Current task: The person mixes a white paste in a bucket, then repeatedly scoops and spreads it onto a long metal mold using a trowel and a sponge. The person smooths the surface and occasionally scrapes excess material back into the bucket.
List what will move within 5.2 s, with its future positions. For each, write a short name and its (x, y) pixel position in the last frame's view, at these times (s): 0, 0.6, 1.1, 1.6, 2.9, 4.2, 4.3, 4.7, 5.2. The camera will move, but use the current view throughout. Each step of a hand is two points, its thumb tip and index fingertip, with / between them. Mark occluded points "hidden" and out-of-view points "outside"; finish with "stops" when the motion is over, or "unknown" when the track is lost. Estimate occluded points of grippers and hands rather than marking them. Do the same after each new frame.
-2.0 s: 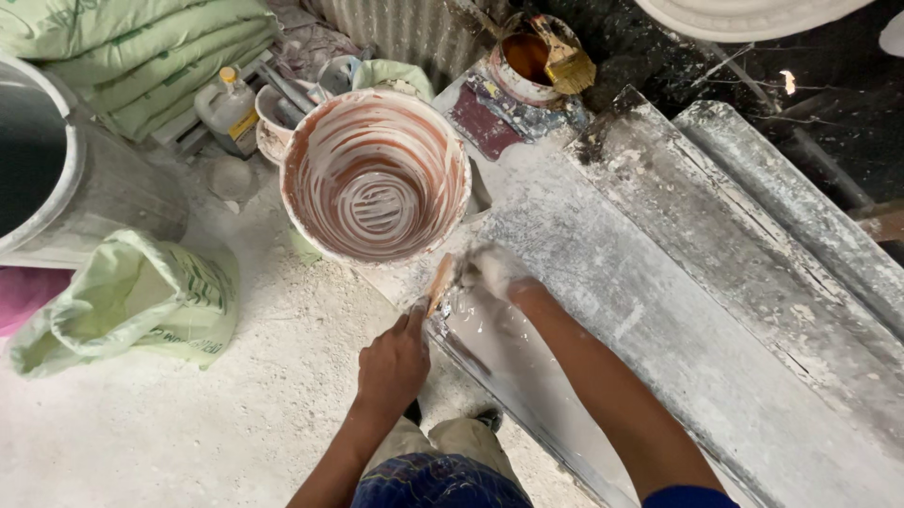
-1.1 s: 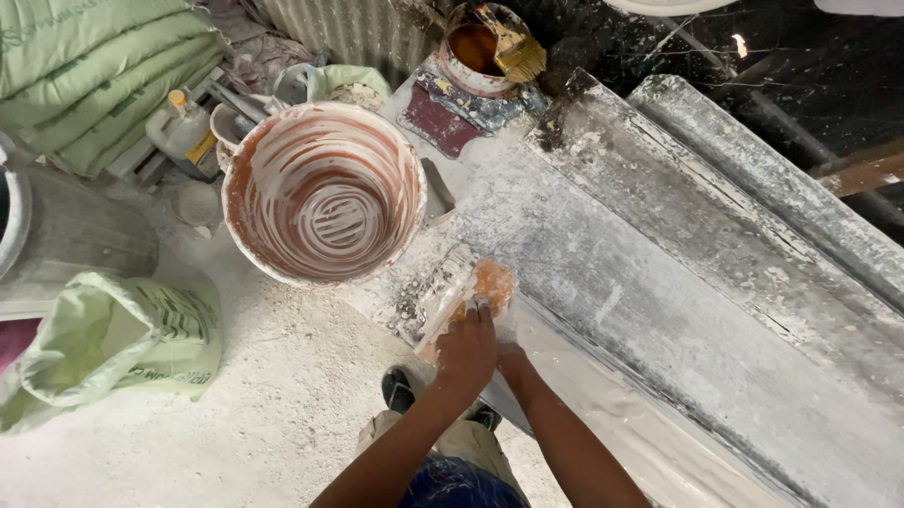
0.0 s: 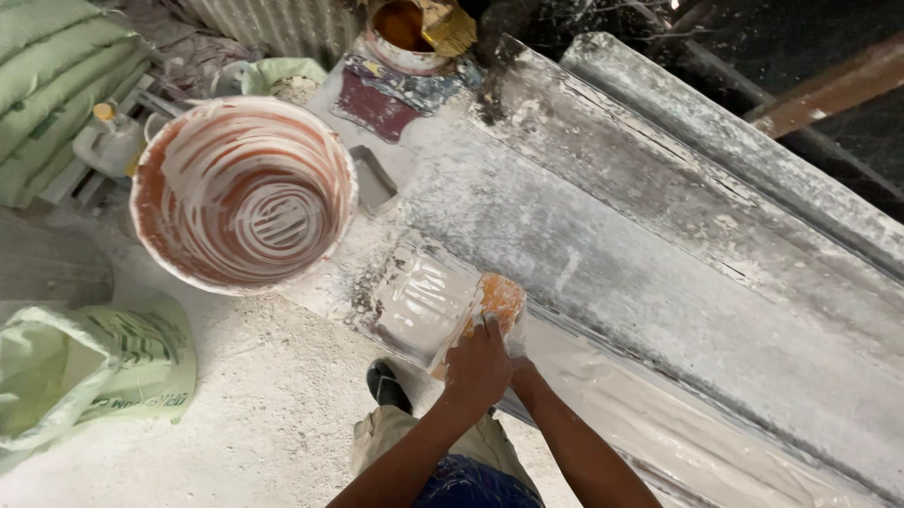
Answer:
orange plastic scraper: (483, 319) (580, 371) (700, 432) (813, 504) outside outside outside outside outside
left hand: (501, 356)/(488, 320) (598, 402)/(584, 369) (725, 463)/(703, 427) outside/(821, 499) outside outside outside outside outside
right hand: (467, 341)/(462, 323) (531, 380)/(530, 357) (630, 420)/(623, 402) (737, 475)/(726, 455) outside outside outside outside outside

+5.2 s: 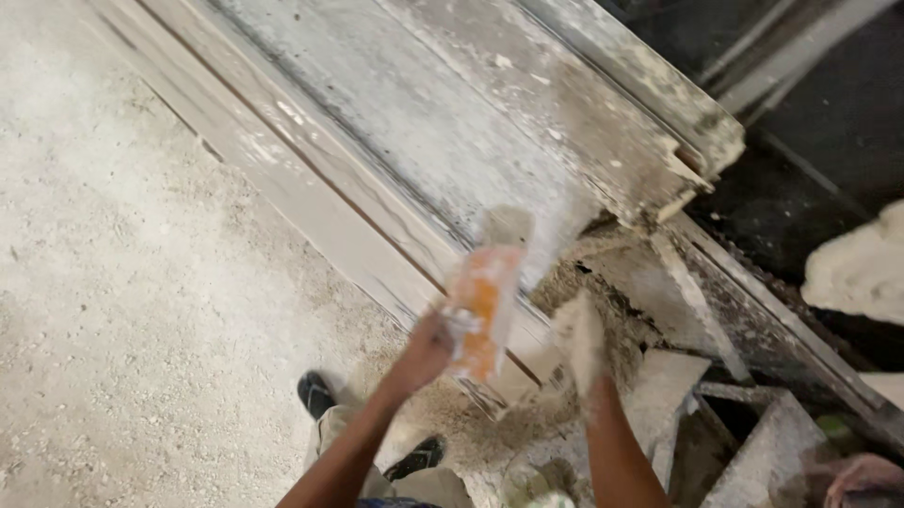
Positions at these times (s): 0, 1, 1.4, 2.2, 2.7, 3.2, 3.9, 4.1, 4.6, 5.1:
orange plastic scraper: (482, 310) (104, 39) outside outside outside outside outside outside outside outside
left hand: (460, 322)/(467, 306) (181, 159)/(196, 124) (36, 89)/(64, 57) outside outside outside outside outside outside outside
right hand: (580, 295)/(562, 315) (237, 112)/(232, 124) (89, 19)/(94, 33) outside outside outside outside outside outside outside

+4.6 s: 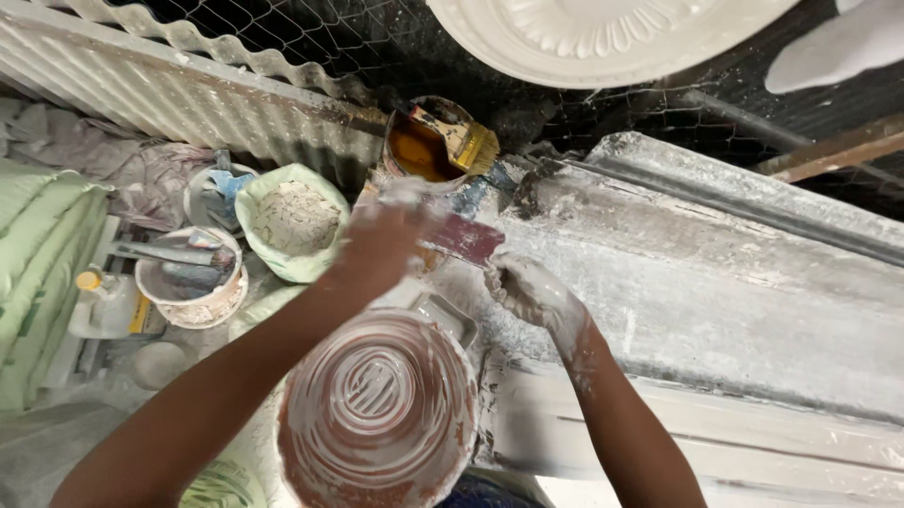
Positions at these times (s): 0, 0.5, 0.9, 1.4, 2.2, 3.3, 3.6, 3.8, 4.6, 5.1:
maroon profiled scraper: (460, 237) (498, 194) (505, 319) (521, 358) (518, 356) (544, 363) (559, 375) (572, 380) (686, 384) (769, 428)
left hand: (403, 255)/(409, 229) (492, 210)/(484, 206) (496, 349)/(485, 328) (524, 392)/(501, 364) (546, 367)/(508, 345) (572, 384)/(530, 357) (588, 395)/(545, 363) (601, 402)/(559, 366) (693, 400)/(661, 371) (782, 438)/(736, 411)
right hand: (494, 258)/(494, 262) (553, 291)/(546, 299) (569, 305)/(566, 301) (562, 285)/(561, 277) (494, 376)/(488, 369) (518, 389)/(509, 378) (537, 396)/(528, 383) (550, 399)/(541, 386) (632, 398)/(616, 384) (695, 410)/(676, 398)

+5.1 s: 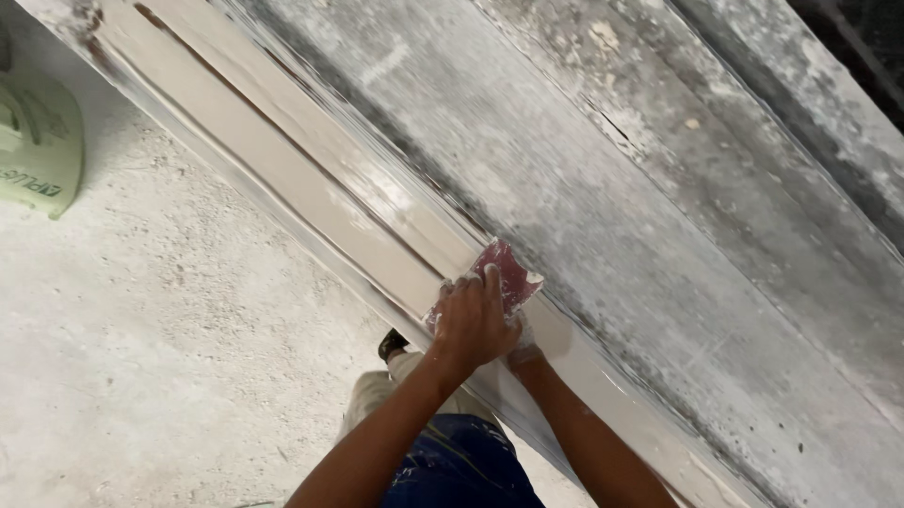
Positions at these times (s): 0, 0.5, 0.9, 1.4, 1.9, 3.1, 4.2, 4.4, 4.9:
maroon profiled scraper: (489, 286) (576, 385) (637, 438) outside outside outside outside outside outside
left hand: (516, 319)/(486, 267) (614, 416)/(576, 359) (666, 470)/(632, 414) outside/(732, 507) outside outside outside outside outside
right hand: (489, 279)/(483, 261) (561, 373)/(556, 348) (613, 404)/(604, 378) (688, 490)/(684, 471) outside outside outside outside (648, 409)/(659, 426)

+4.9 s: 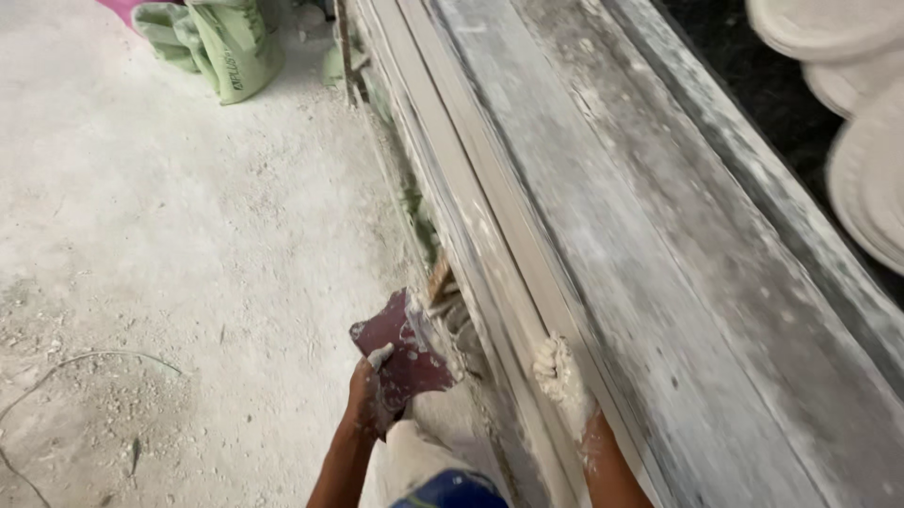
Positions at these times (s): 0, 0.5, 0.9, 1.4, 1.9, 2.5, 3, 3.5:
maroon profiled scraper: (403, 350) (315, 134) (314, 28) outside outside outside outside outside
left hand: (387, 343)/(405, 340) (307, 122)/(327, 129) (304, 19)/(315, 29) outside outside outside outside outside
right hand: (555, 331)/(559, 349) (462, 144)/(459, 162) (443, 38)/(434, 53) (420, 7)/(413, 2) (378, 10)/(381, 7) outside outside outside

